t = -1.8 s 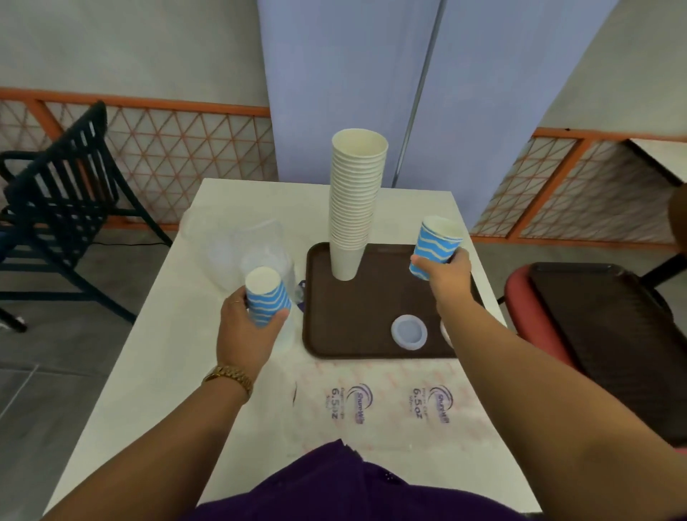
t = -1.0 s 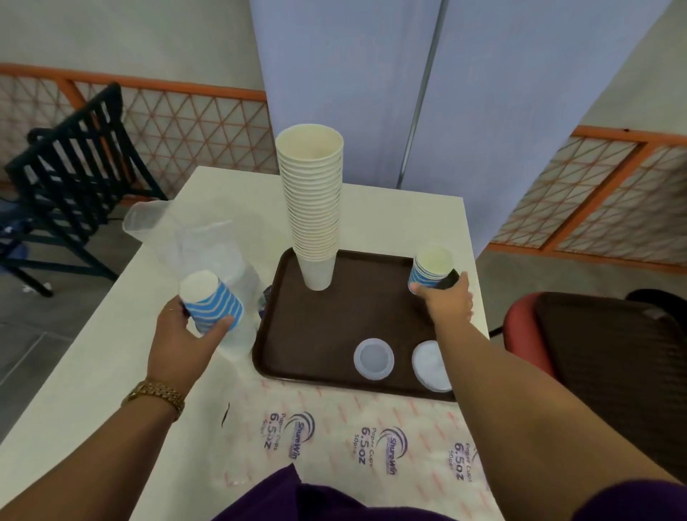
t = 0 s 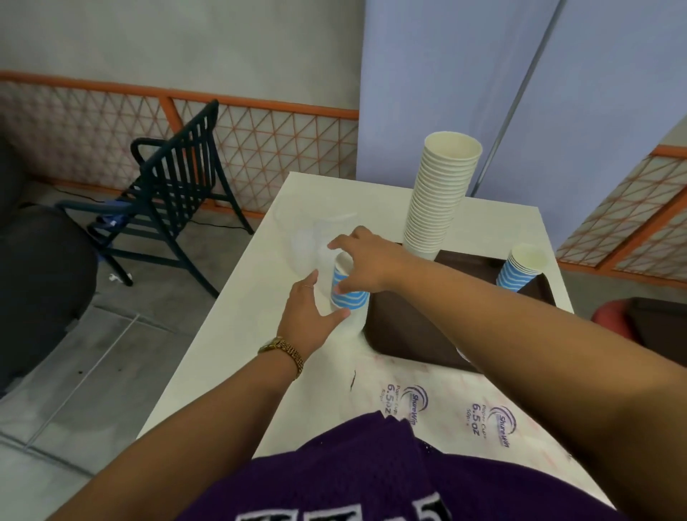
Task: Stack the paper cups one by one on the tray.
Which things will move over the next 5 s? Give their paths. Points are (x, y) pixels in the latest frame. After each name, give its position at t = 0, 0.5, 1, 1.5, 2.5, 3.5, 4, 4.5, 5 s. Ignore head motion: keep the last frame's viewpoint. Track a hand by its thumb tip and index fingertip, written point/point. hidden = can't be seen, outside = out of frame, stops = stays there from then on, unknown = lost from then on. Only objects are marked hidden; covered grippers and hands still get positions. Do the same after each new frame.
blue wavy-striped paper cup: (347, 277) (347, 274) (409, 228) (499, 256) (523, 264) stops
blue wavy-striped paper cup: hidden hidden (347, 278) (347, 278) (347, 278) (345, 281) (349, 265) (424, 231) (509, 244)
left hand: (348, 307)/(312, 270) (345, 310)/(311, 269) (368, 300)/(351, 272) (370, 292)/(355, 271) (364, 291)/(338, 270) (352, 304)/(318, 271) (351, 307)/(317, 271) (371, 295)/(348, 269) (368, 294)/(344, 272)
right hand: (333, 286)/(329, 239) (337, 282)/(331, 243) (408, 224)/(422, 223) (503, 265)/(488, 262) (514, 268)/(554, 269) (328, 292)/(337, 246) (340, 266)/(341, 219) (443, 231)/(432, 236) (527, 255)/(492, 254)

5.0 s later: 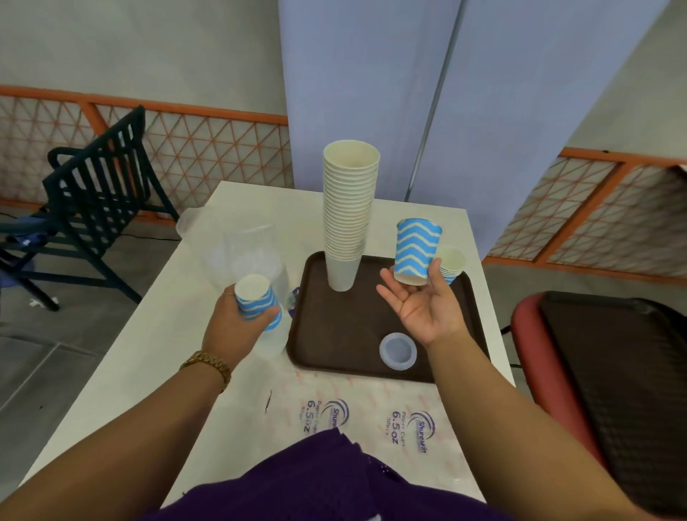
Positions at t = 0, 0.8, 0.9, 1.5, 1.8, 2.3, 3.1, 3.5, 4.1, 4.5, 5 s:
blue wavy-striped paper cup: (416, 250) (452, 260) (447, 264) (447, 264) (447, 264) (447, 264) (447, 264) (447, 264) hidden hidden hidden
blue wavy-striped paper cup: (255, 297) (255, 297) (255, 297) (255, 297) (253, 302) (252, 285) (366, 283) (415, 296) (463, 239) (451, 261) (451, 261)
left hand: (279, 309)/(255, 288) (278, 310)/(255, 288) (278, 309)/(255, 288) (274, 321)/(245, 294) (259, 331)/(226, 300) (262, 329)/(230, 295) (280, 306)/(255, 285) (280, 305)/(253, 284) (280, 306)/(255, 285) (281, 306)/(254, 287) (272, 325)/(252, 298)
right hand: (429, 261)/(401, 261) (434, 262)/(468, 251) (433, 274)/(476, 263) (311, 307)/(305, 275) (242, 316)/(235, 267) (247, 294)/(241, 250) (384, 285)/(353, 294) (399, 304)/(393, 301) (443, 246)/(473, 241) (432, 280)/(469, 277) (312, 312)/(308, 281)

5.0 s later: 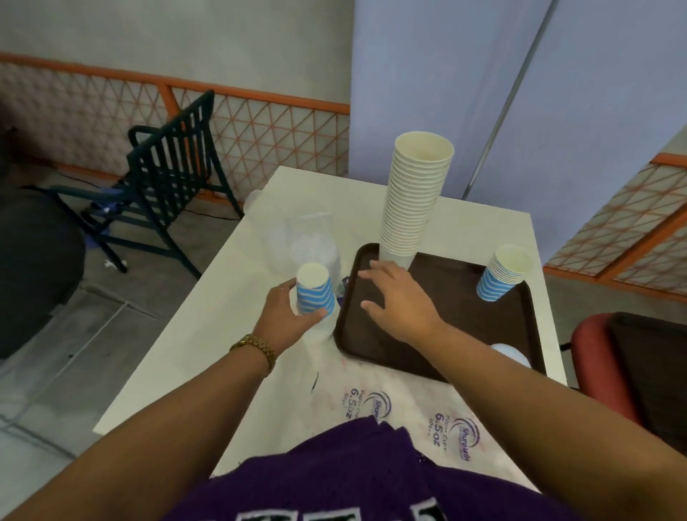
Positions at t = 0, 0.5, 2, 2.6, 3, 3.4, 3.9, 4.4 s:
few nested blue wavy-striped paper cups: (313, 287) (301, 303) (472, 255) (528, 241) (512, 261) stops
blue wavy-striped paper cup: hidden hidden (313, 288) (313, 288) (313, 288) (313, 288) (305, 302) (313, 276)
left hand: (321, 312)/(305, 283) (295, 321)/(268, 291) (336, 298)/(293, 260) (334, 297)/(306, 272) (336, 302)/(307, 278) (320, 319)/(286, 287) (288, 328)/(261, 294) (304, 319)/(278, 284)
right hand: (362, 303)/(361, 272) (325, 302)/(294, 279) (448, 271)/(483, 252) (504, 249)/(540, 246) (474, 312)/(509, 308) (358, 308)/(353, 271) (317, 292)/(296, 274) (331, 253)/(325, 245)

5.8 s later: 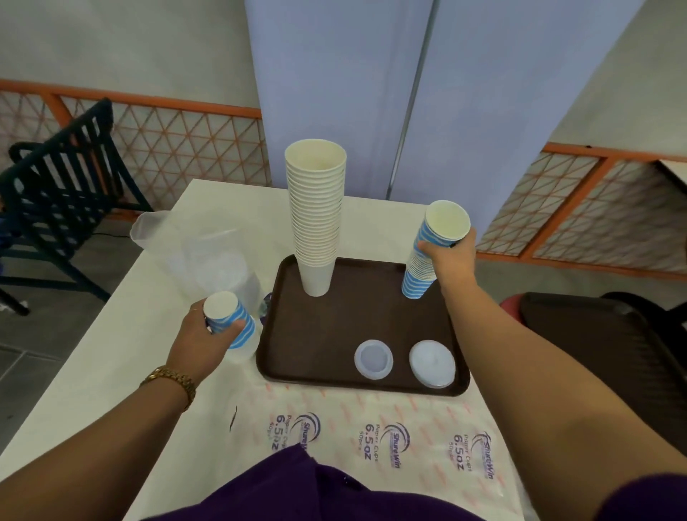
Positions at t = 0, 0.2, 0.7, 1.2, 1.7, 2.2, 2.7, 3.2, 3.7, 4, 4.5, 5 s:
blue wavy-striped paper cup: (441, 230) (440, 233) (429, 254) (429, 254) (429, 254) (429, 254) (429, 254) hidden hidden hidden hidden hidden
blue wavy-striped paper cup: (227, 315) (227, 315) (227, 315) (227, 315) (225, 318) (242, 269) (353, 274) (416, 247) (440, 241) (430, 253) stops
left hand: (244, 322)/(221, 300) (243, 322)/(221, 299) (245, 323)/(223, 300) (222, 340)/(189, 312) (205, 351)/(177, 321) (230, 339)/(202, 304) (241, 322)/(220, 299) (241, 322)/(220, 299) (242, 321)/(219, 299) (242, 323)/(221, 299) (226, 342)/(196, 314) (203, 362)/(178, 329)
right hand: (416, 246)/(449, 230) (419, 243)/(451, 232) (396, 307)/(420, 302) (238, 312)/(246, 275) (218, 327)/(219, 280) (238, 266)/(257, 239) (360, 283)/(336, 288) (396, 245)/(411, 241) (419, 242)/(454, 240) (410, 292)/(441, 290) (246, 319)/(253, 287) (210, 326)/(219, 285)

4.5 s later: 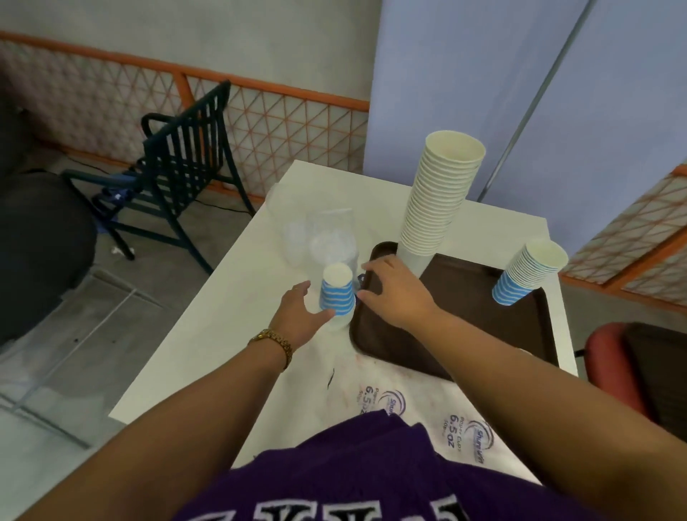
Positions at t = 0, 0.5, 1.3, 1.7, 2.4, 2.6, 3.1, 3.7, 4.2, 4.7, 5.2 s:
blue wavy-striped paper cup: (337, 288) (332, 290) (412, 254) (472, 275) (570, 230) (552, 245) (543, 256) stops
blue wavy-striped paper cup: hidden hidden (338, 286) (338, 286) (338, 286) (338, 286) (338, 286) (324, 300) (330, 290) (393, 251) (475, 269)
left hand: (333, 309)/(306, 280) (313, 323)/(291, 290) (354, 293)/(325, 262) (358, 290)/(337, 271) (353, 290)/(335, 272) (353, 291)/(335, 271) (360, 295)/(342, 270) (318, 319)/(292, 284) (319, 314)/(293, 279) (349, 308)/(338, 279) (346, 300)/(330, 274)
right hand: (359, 292)/(364, 264) (324, 292)/(332, 257) (431, 260)/(417, 262) (458, 289)/(443, 279) (542, 235)/(577, 234) (528, 244)/(563, 243) (452, 315)/(467, 304) (345, 301)/(313, 277) (350, 277)/(329, 260) (396, 279)/(408, 243) (456, 273)/(464, 258)

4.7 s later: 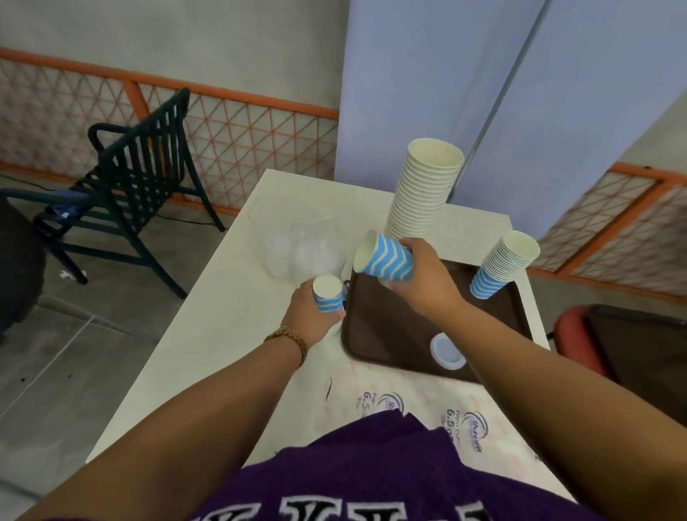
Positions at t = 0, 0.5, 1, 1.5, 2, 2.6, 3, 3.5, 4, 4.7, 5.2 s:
blue wavy-striped paper cup: (383, 257) (463, 269) (548, 227) (519, 249) (518, 250) (518, 250) (518, 250) (518, 250) (518, 250) hidden hidden
blue wavy-striped paper cup: (328, 294) (328, 294) (328, 294) (328, 294) (328, 294) (326, 303) (328, 290) (398, 243) (480, 245) (549, 218) (520, 248)
left hand: (344, 316)/(330, 288) (340, 308)/(320, 284) (338, 310)/(316, 287) (338, 309)/(317, 286) (338, 321)/(314, 297) (310, 327)/(284, 298) (317, 325)/(290, 293) (346, 314)/(322, 284) (346, 300)/(324, 281) stops
right hand: (389, 284)/(398, 247) (447, 274)/(451, 259) (524, 235)/(559, 231) (502, 254)/(530, 255) (426, 302)/(439, 285) (316, 308)/(318, 268) (321, 287)/(326, 249) (416, 243)/(409, 247) (491, 259)/(465, 262) (521, 226)/(557, 224) (500, 257)/(527, 260)

